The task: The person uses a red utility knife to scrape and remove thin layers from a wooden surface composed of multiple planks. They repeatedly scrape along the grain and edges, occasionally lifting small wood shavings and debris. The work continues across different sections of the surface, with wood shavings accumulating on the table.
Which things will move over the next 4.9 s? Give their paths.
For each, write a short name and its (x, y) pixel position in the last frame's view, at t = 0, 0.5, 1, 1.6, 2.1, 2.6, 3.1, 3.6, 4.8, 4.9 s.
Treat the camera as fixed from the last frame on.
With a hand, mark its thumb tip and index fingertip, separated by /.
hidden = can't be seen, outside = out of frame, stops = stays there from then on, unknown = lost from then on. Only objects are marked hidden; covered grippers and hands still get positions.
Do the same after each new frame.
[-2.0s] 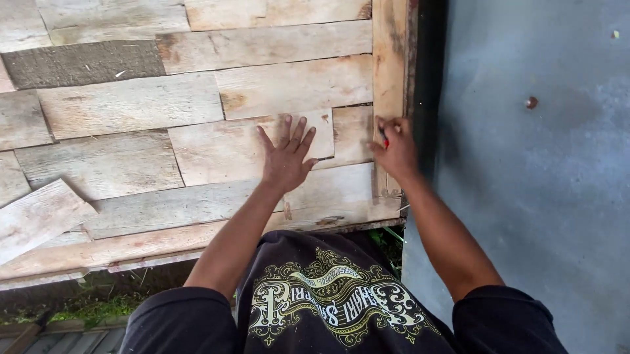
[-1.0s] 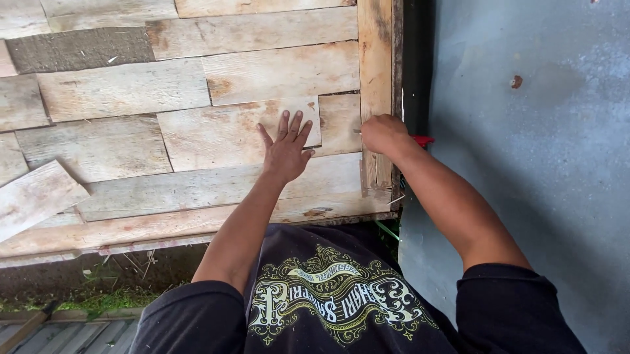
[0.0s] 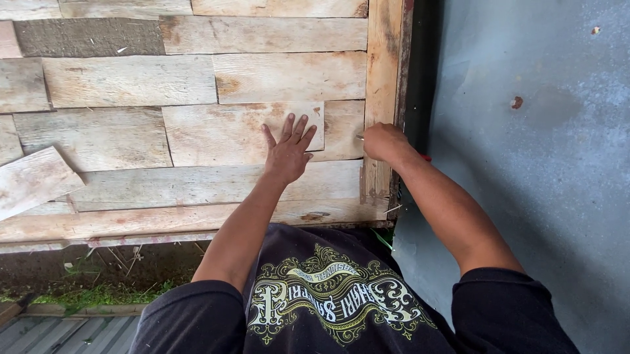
red utility knife: (394, 148) (390, 148) (391, 150) (354, 113) (345, 106) (344, 108) (344, 108) (344, 109) (348, 103) (348, 102)
left hand: (310, 155)/(315, 128) (309, 154)/(314, 127) (309, 152)/(314, 128) (310, 152)/(315, 128) (313, 150)/(314, 125) (291, 131)/(274, 102) (290, 131)/(274, 102) unknown
right hand: (371, 142)/(377, 147) (366, 143)/(375, 149) (367, 150)/(375, 160) (331, 108)/(338, 99) (328, 100)/(336, 96) (327, 102)/(336, 99) (328, 103)/(336, 98) (328, 103)/(336, 98) (327, 107)/(330, 93) (328, 104)/(333, 93)

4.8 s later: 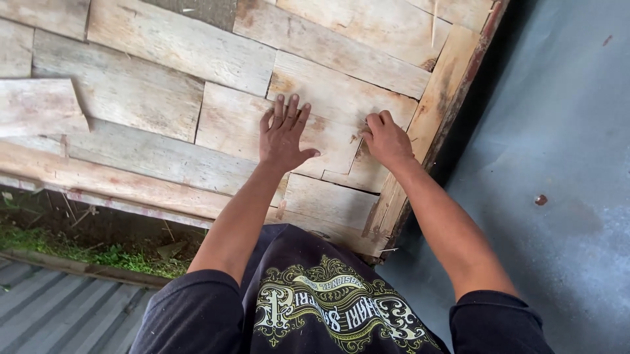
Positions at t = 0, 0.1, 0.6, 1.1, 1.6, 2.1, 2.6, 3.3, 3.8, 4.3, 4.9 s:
red utility knife: (384, 140) (384, 138) (390, 141) (390, 141) (387, 136) (320, 116) (311, 113) (307, 115) (313, 118) (328, 121) (347, 127)
left hand: (319, 153)/(307, 104) (317, 150)/(304, 102) (315, 145)/(304, 100) (287, 124)/(282, 82) (292, 125)/(286, 82) (293, 120)/(281, 81) (285, 120)/(272, 77) stops
right hand: (364, 136)/(370, 124) (365, 134)/(373, 125) (365, 127)/(371, 125) (365, 132)/(373, 126) (365, 126)/(372, 123) (301, 112)/(302, 112) (299, 110)/(293, 105) (295, 114)/(292, 104) (302, 116)/(299, 109) (318, 120)/(313, 113) (343, 127)/(333, 118)

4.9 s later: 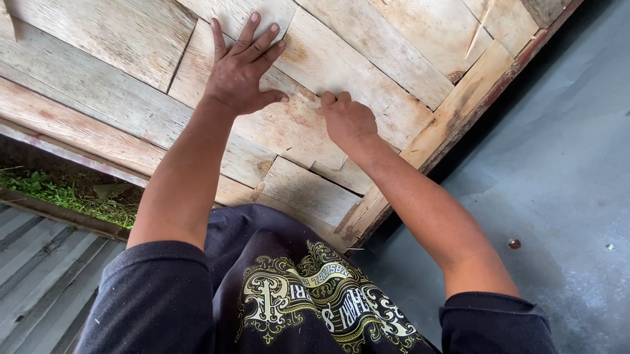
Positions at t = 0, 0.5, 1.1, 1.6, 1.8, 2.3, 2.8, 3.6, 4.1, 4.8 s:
red utility knife: (348, 120) (365, 129) (374, 135) (395, 148) (403, 154) (394, 153) (397, 148) (399, 151) (393, 154) (380, 141)
notched veneer piece with brown stains: (260, 104) (260, 104) (260, 104) (260, 104) (260, 104) (260, 104) (260, 104) (270, 108) (278, 114) (282, 120)
long thin wood sliver: hidden hidden hidden hidden hidden hidden hidden (334, 101) (316, 105) (269, 48)
left hand: (288, 99)/(284, 43) (288, 97)/(285, 44) (290, 96)/(288, 42) (288, 96)/(288, 43) (289, 97)/(290, 42) (289, 81)/(287, 45) (282, 77)/(288, 43) (341, 118)/(334, 114) (336, 133)/(331, 130) (256, 39)/(262, 34)
right hand: (343, 119)/(336, 106) (359, 139)/(343, 109) (367, 135)/(357, 119) (381, 143)/(378, 132) (386, 145)/(384, 135) (373, 139)/(381, 134) (374, 136)/(383, 124) (382, 132)/(388, 130) (371, 137)/(380, 131) (356, 135)/(378, 125)

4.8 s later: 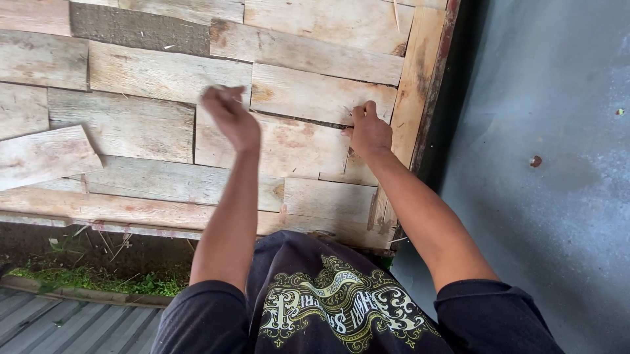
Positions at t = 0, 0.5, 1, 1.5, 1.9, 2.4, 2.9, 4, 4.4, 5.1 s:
red utility knife: (366, 128) (366, 127) (354, 153) (351, 164) (352, 162) (352, 163) (383, 146) stops
long thin wood sliver: (224, 92) (186, 106) (195, 100) (194, 102) (192, 101) (190, 102) (196, 112) stops
left hand: (222, 93)/(225, 89) (192, 108)/(171, 94) (239, 127)/(208, 108) (237, 127)/(203, 107) (230, 124)/(199, 107) (234, 132)/(202, 110) (292, 138)/(288, 104) stops
right hand: (343, 133)/(359, 116) (343, 131)/(357, 116) (339, 160)/(354, 155) (339, 153)/(345, 148) (341, 146)/(346, 141) (340, 146)/(347, 141) (373, 135)/(387, 124) stops

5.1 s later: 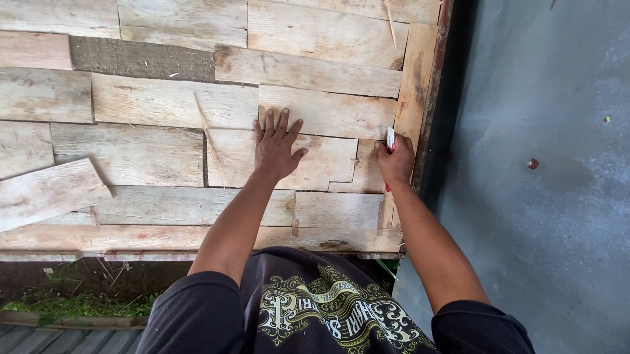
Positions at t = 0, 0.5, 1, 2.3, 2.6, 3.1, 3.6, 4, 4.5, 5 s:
red utility knife: (390, 154) (408, 144) (400, 141) (405, 138) (407, 137) (406, 138) (396, 121) (396, 120) (397, 119) (393, 141)
left hand: (306, 151)/(300, 121) (276, 108)/(267, 79) (276, 107)/(270, 88) (248, 101)/(251, 95) (247, 96)/(252, 88) (252, 97)/(253, 92) (297, 128)/(289, 92) (297, 127)/(286, 95) (297, 129)/(286, 96) (320, 178)/(315, 136)
right hand: (378, 145)/(391, 135) (396, 129)/(404, 122) (387, 127)/(396, 122) (390, 126)/(400, 116) (395, 124)/(402, 117) (394, 126)/(401, 118) (380, 123)/(392, 100) (380, 122)/(391, 99) (379, 122)/(392, 98) (375, 144)/(387, 120)

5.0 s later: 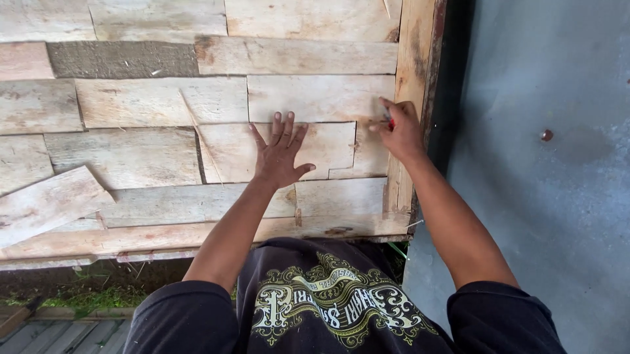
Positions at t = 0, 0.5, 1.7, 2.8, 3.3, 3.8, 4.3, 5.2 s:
red utility knife: (390, 122) (375, 156) (409, 178) (402, 181) (405, 126) (396, 120) (397, 121) (403, 125)
left hand: (315, 167)/(306, 124) (319, 177)/(313, 138) (337, 189)/(330, 152) (343, 182)/(337, 153) (331, 165)/(356, 137) (328, 159)/(357, 133) (332, 158)/(358, 133) (341, 157)/(364, 134)
right hand: (371, 126)/(382, 99) (352, 152)/(357, 146) (384, 172)/(386, 168) (376, 173)/(388, 166) (382, 126)/(384, 123) (375, 122)/(375, 120) (377, 123)/(375, 122) (382, 127)/(379, 121)

